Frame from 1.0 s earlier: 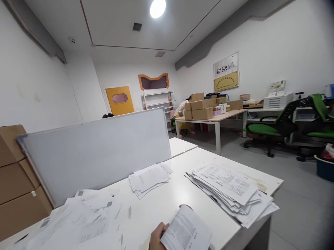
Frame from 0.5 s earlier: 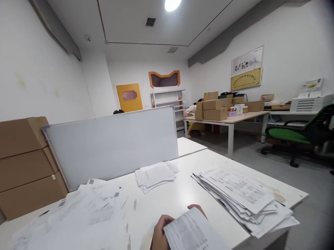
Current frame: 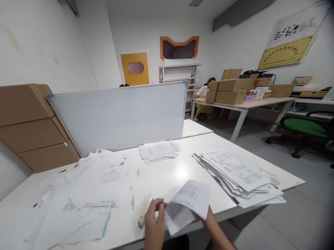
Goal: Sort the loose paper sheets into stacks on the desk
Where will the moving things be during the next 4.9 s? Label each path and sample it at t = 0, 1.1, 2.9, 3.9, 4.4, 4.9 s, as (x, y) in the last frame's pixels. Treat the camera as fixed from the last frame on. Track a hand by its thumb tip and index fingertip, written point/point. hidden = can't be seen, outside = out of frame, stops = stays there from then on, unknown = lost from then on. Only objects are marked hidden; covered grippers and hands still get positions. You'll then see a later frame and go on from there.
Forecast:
paper sheet with dense text: (188, 205) (174, 204) (227, 158) (229, 164) stops
cream stapler: (146, 210) (139, 194) hidden hidden hidden hidden
left hand: (161, 203)/(162, 201) (153, 183)/(151, 175) unknown
right hand: (190, 197)/(187, 196) (192, 208)/(187, 204) (230, 154)/(227, 151) (158, 158)/(155, 157) (152, 156)/(156, 151) (155, 155)/(154, 152)

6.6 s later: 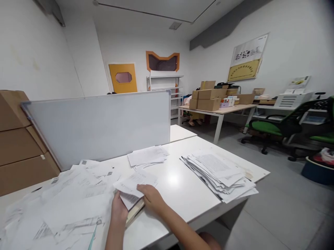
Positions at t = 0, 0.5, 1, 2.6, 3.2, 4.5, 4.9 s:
paper sheet with heading and short lines: (136, 186) (136, 187) (138, 187) (146, 172) (175, 219) hidden (208, 191)
cream stapler: (135, 212) (135, 212) (135, 212) (135, 212) (135, 212) (146, 215) hidden
left hand: (124, 189)/(126, 181) (122, 193)/(124, 186) (127, 188)/(131, 184) (136, 180)/(134, 174) (134, 178)/(137, 179) (150, 196)/(157, 195) (149, 188)/(151, 186)
right hand: (145, 197)/(136, 188) (140, 194)/(135, 187) (137, 204)/(130, 195) (164, 170)/(163, 167) (174, 244)/(173, 234) unknown

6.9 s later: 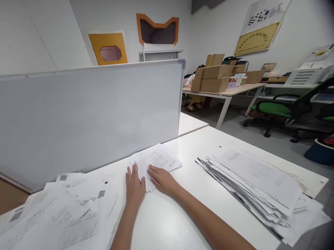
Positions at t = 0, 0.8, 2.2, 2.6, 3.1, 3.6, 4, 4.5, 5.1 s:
paper sheet with gray printed block: (158, 162) (152, 179) outside outside outside outside outside outside outside
thin stack of papers: (155, 165) (148, 167) (162, 175) stops
left hand: (143, 177)/(135, 164) (132, 188)/(122, 174) outside outside outside outside outside/(147, 247) outside/(144, 241) outside/(145, 245)
right hand: (152, 178)/(147, 170) (162, 171)/(164, 158) outside outside outside unknown

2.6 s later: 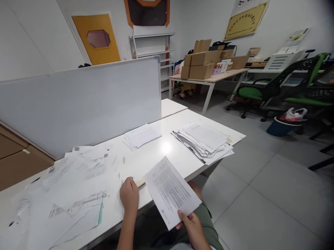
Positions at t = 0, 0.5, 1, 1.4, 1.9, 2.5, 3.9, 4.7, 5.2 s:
paper sheet with gray printed block: (172, 192) (171, 193) (171, 195) (170, 196) (170, 196) (175, 171) (204, 139) stops
paper sheet with printed table: hidden hidden hidden hidden (85, 175) (85, 175) (81, 198) (174, 199) (168, 177)
cream stapler: (138, 185) (139, 184) (139, 185) (139, 183) (140, 183) (138, 182) (134, 193) stops
left hand: (131, 180)/(134, 179) (132, 180)/(134, 179) (132, 181)/(135, 179) (133, 179)/(134, 175) (133, 181)/(133, 173) (132, 179)/(133, 174) (109, 197)/(106, 189) (163, 210)/(168, 204) (155, 192)/(145, 180)

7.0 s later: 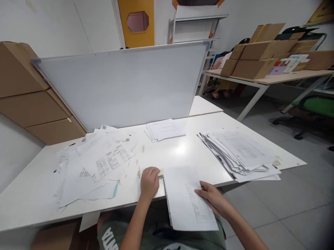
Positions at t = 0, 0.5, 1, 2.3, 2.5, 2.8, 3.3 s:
paper sheet with printed table: (190, 199) (186, 199) (188, 194) (229, 140) (227, 143) stops
thick stack of papers: (239, 156) (239, 156) (239, 156) (239, 156) (239, 156) (229, 147) (227, 147)
left hand: (154, 174)/(161, 172) (163, 175)/(166, 166) (163, 176)/(165, 167) unknown
right hand: (194, 190)/(189, 185) (191, 189)/(184, 185) (198, 186)/(193, 182) (242, 135)/(248, 134) (241, 137)/(245, 138) (244, 136)/(244, 141) (241, 130)/(238, 134)

